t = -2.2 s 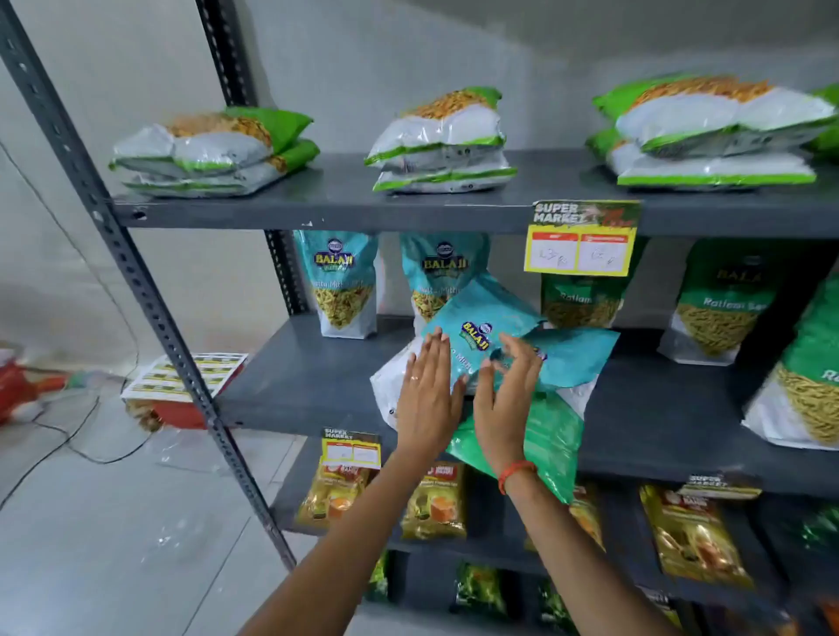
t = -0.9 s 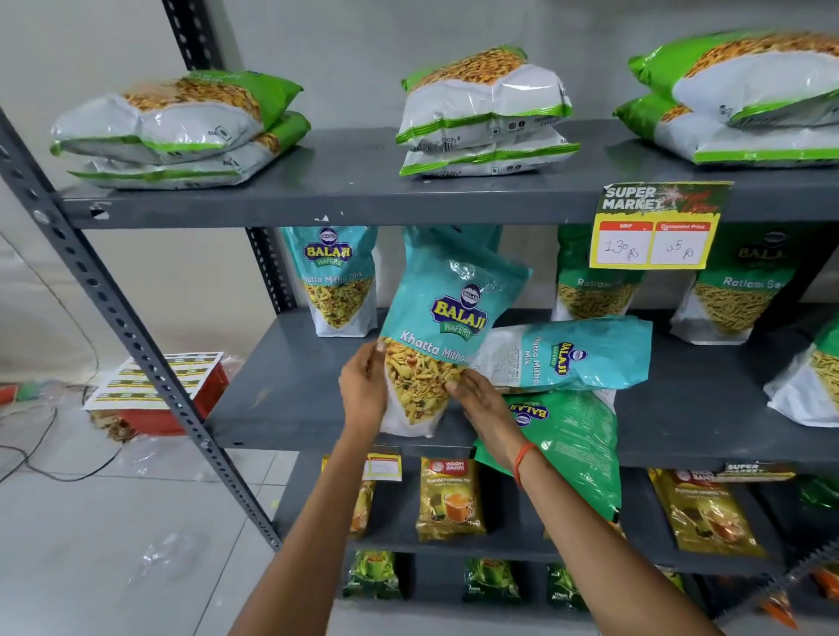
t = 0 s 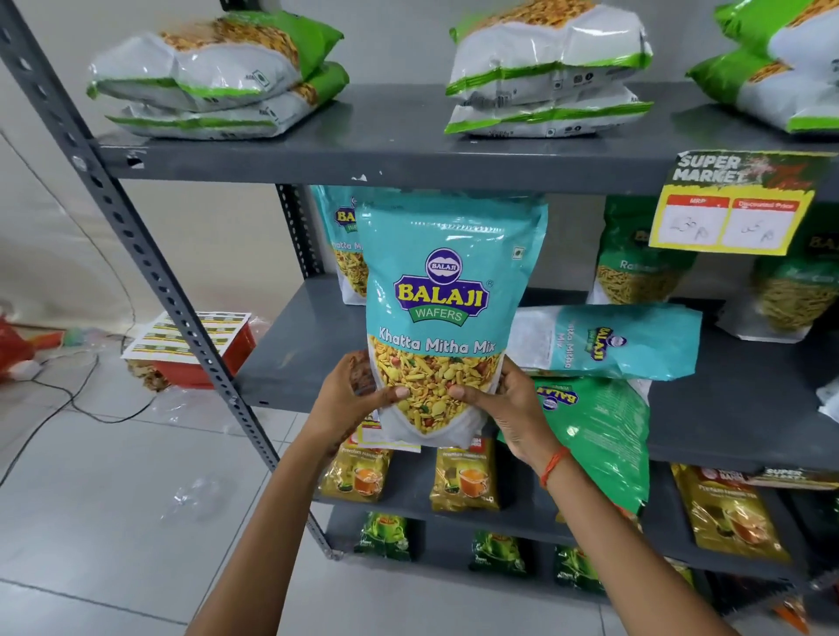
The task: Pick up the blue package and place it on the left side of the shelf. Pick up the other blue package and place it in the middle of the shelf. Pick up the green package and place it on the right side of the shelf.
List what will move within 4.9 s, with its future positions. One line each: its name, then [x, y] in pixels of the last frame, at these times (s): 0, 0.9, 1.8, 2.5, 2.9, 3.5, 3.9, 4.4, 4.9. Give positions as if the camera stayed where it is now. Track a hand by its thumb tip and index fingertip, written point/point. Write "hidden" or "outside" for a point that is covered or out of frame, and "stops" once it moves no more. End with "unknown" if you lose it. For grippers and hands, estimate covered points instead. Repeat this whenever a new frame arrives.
blue Balaji Khatta Mitha Mix pouch: [440, 319] [300, 289] [285, 293] stops
blue Balaji Khatta Mitha Mix pouch: [593, 341] [593, 341] [593, 341] [511, 300] [492, 317] [456, 298] [442, 297] [432, 303] [432, 303]
green Balaji Ratlami Sev pouch: [593, 435] [593, 435] [593, 435] [593, 435] [593, 435] [593, 435] [593, 435] [593, 435] [590, 404]
left hand: [403, 390]/[385, 362] [278, 338]/[264, 319] [549, 388]/[544, 345] [474, 295]/[477, 299] [442, 322]/[452, 327] [431, 358]/[425, 328] [420, 349]/[398, 316] [541, 373]/[538, 345] [565, 372]/[561, 362]
right hand: [450, 395]/[465, 357] [304, 346]/[321, 314] [572, 397]/[585, 386] [527, 344]/[536, 316] [525, 379]/[526, 348] [471, 349]/[479, 323] [453, 344]/[463, 318] [582, 354]/[590, 323] [658, 400]/[627, 367]

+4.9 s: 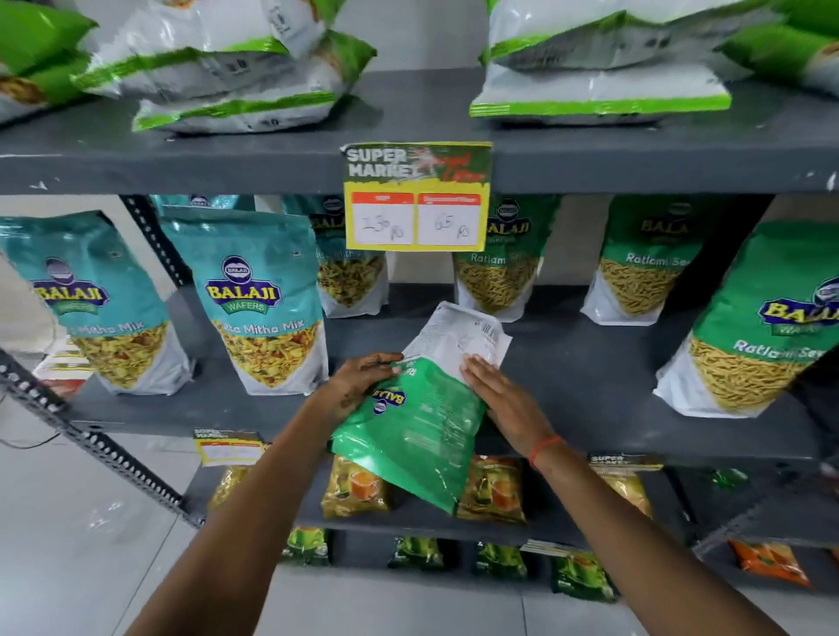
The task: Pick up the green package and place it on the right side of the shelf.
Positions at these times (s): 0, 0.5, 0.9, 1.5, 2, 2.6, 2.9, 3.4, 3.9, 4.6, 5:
green Balaji Ratlami Sev pouch: [427, 404] [465, 330] [497, 346] [538, 349] [538, 313] stops
green Balaji Ratlami Sev pouch: [767, 325] [767, 325] [767, 325] [767, 325] [767, 325] [767, 325] [767, 325] [699, 323] [700, 322] [732, 321] [732, 321]
left hand: [400, 372]/[404, 362] [404, 338]/[409, 336] [424, 347]/[428, 368] [493, 419]/[474, 365] [511, 365]/[493, 330] [634, 354]/[604, 299] [701, 390]/[652, 334] [657, 401]/[631, 363] [654, 400]/[635, 361] [595, 367]/[561, 320] [502, 396]/[480, 360]
right hand: [493, 395]/[465, 363] [506, 347]/[501, 338] [536, 400]/[526, 376] [568, 421]/[561, 395] [549, 354]/[544, 335] [680, 337]/[697, 303] [773, 379]/[816, 366] [707, 394]/[725, 371] [696, 400]/[721, 373] [619, 359]/[654, 326] [526, 386]/[558, 353]

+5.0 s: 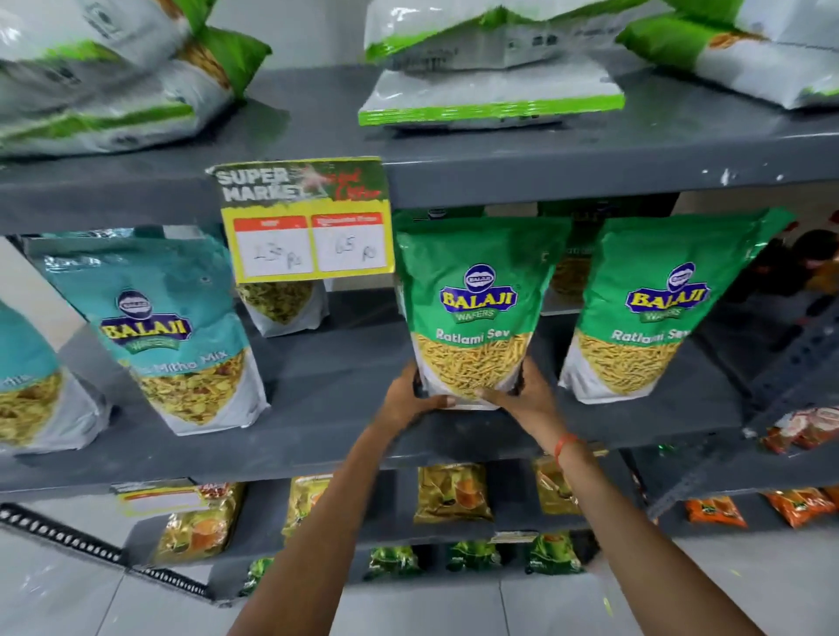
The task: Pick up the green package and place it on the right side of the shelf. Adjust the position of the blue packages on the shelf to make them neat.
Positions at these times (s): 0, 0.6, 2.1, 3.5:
blue Balaji Khatta Mitha Mix pouch: [163, 337] [163, 337] [195, 329] [166, 348]
green Balaji Ratlami Sev pouch: [476, 312] [451, 318] [387, 335] [387, 335]
left hand: [450, 403]/[426, 367] [426, 409]/[406, 376] [185, 417]/[166, 379] [24, 383]/outside
right hand: [472, 391]/[502, 352] [451, 403]/[473, 361] [191, 418]/[244, 373] [48, 402]/[107, 346]

